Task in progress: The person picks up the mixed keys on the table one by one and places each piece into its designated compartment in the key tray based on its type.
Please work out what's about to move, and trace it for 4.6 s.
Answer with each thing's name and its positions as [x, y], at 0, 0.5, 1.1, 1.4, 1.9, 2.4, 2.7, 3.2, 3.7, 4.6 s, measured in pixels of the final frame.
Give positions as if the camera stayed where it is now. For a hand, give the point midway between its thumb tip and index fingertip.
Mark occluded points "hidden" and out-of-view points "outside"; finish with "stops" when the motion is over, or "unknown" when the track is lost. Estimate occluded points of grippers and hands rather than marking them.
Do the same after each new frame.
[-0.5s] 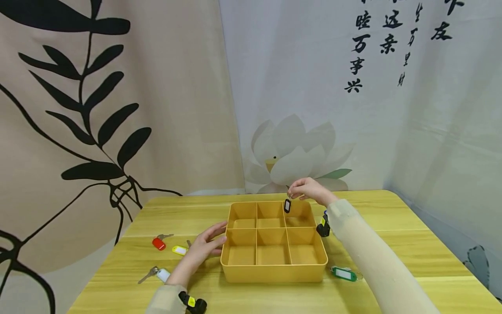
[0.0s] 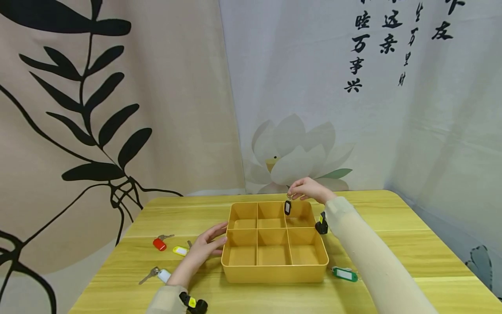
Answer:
key with black tag: [288, 207] [287, 213] [298, 225] stops
right hand: [284, 193] [283, 195] [286, 193] [300, 192] [322, 195] [340, 204] [345, 206] [339, 214] [335, 219] [341, 212]

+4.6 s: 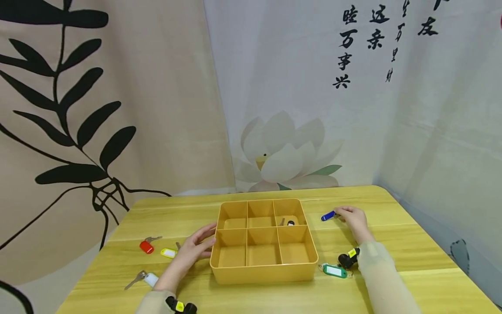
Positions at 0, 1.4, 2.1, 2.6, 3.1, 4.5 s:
key with blue tag: [329, 215] [344, 211] [345, 210] [346, 206] [346, 200] [346, 191]
right hand: [331, 208] [342, 202] [344, 200] [344, 195] [345, 189] [342, 179]

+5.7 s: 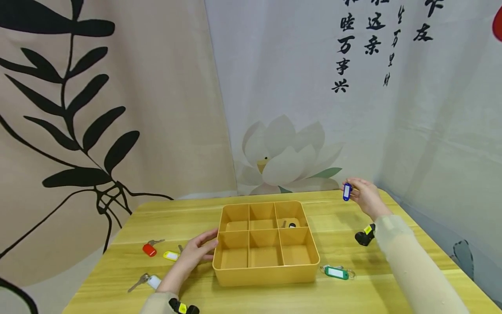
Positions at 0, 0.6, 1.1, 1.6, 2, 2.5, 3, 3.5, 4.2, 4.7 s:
key with blue tag: [347, 191] [345, 189] [342, 189] [337, 189] [334, 189] [330, 190] [324, 191] [319, 192] [311, 192] [310, 191]
right hand: [342, 179] [342, 178] [337, 178] [330, 177] [327, 178] [323, 177] [317, 178] [310, 180] [303, 180] [301, 179]

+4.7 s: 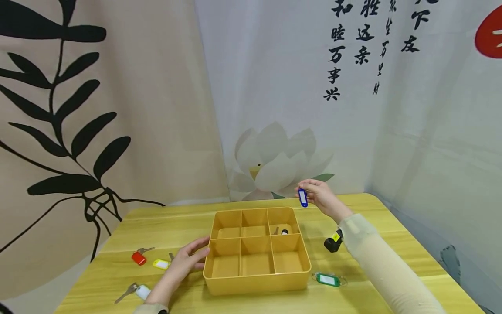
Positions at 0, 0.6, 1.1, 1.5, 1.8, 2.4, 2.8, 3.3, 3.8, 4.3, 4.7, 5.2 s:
key with blue tag: [303, 197] [304, 192] [303, 192] [301, 191] [299, 191] [299, 192] [299, 193] [293, 197] [288, 196] [285, 198] [284, 200] [279, 203]
right hand: [294, 185] [294, 180] [293, 180] [292, 179] [290, 180] [290, 180] [289, 182] [283, 186] [277, 186] [274, 188] [274, 190] [271, 192]

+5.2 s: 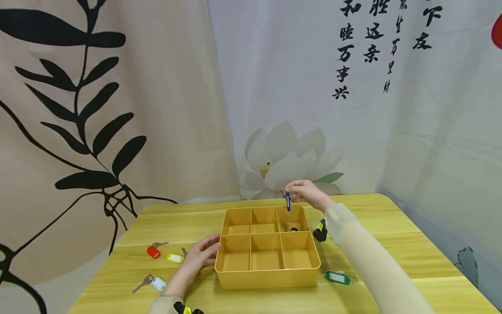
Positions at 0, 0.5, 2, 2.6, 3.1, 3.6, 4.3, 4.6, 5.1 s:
key with blue tag: [288, 201] [286, 202] [284, 203] [280, 202] [277, 203] [275, 204] [271, 205] [269, 206] [265, 208]
right hand: [280, 190] [278, 191] [278, 193] [274, 193] [271, 193] [268, 194] [265, 196] [262, 197] [259, 198]

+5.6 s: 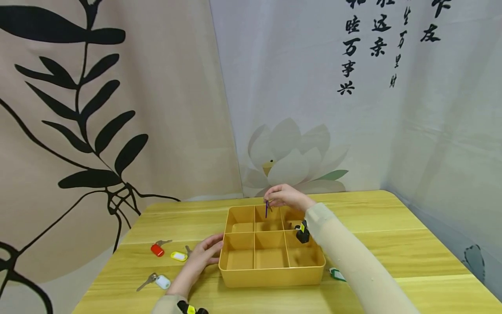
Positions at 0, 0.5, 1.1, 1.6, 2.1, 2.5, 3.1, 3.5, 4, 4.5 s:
key with blue tag: [267, 208] [276, 229] stops
right hand: [261, 198] [261, 197] [286, 191] [311, 214] [325, 237] [329, 249] [329, 262] [348, 273] [353, 276] [347, 273]

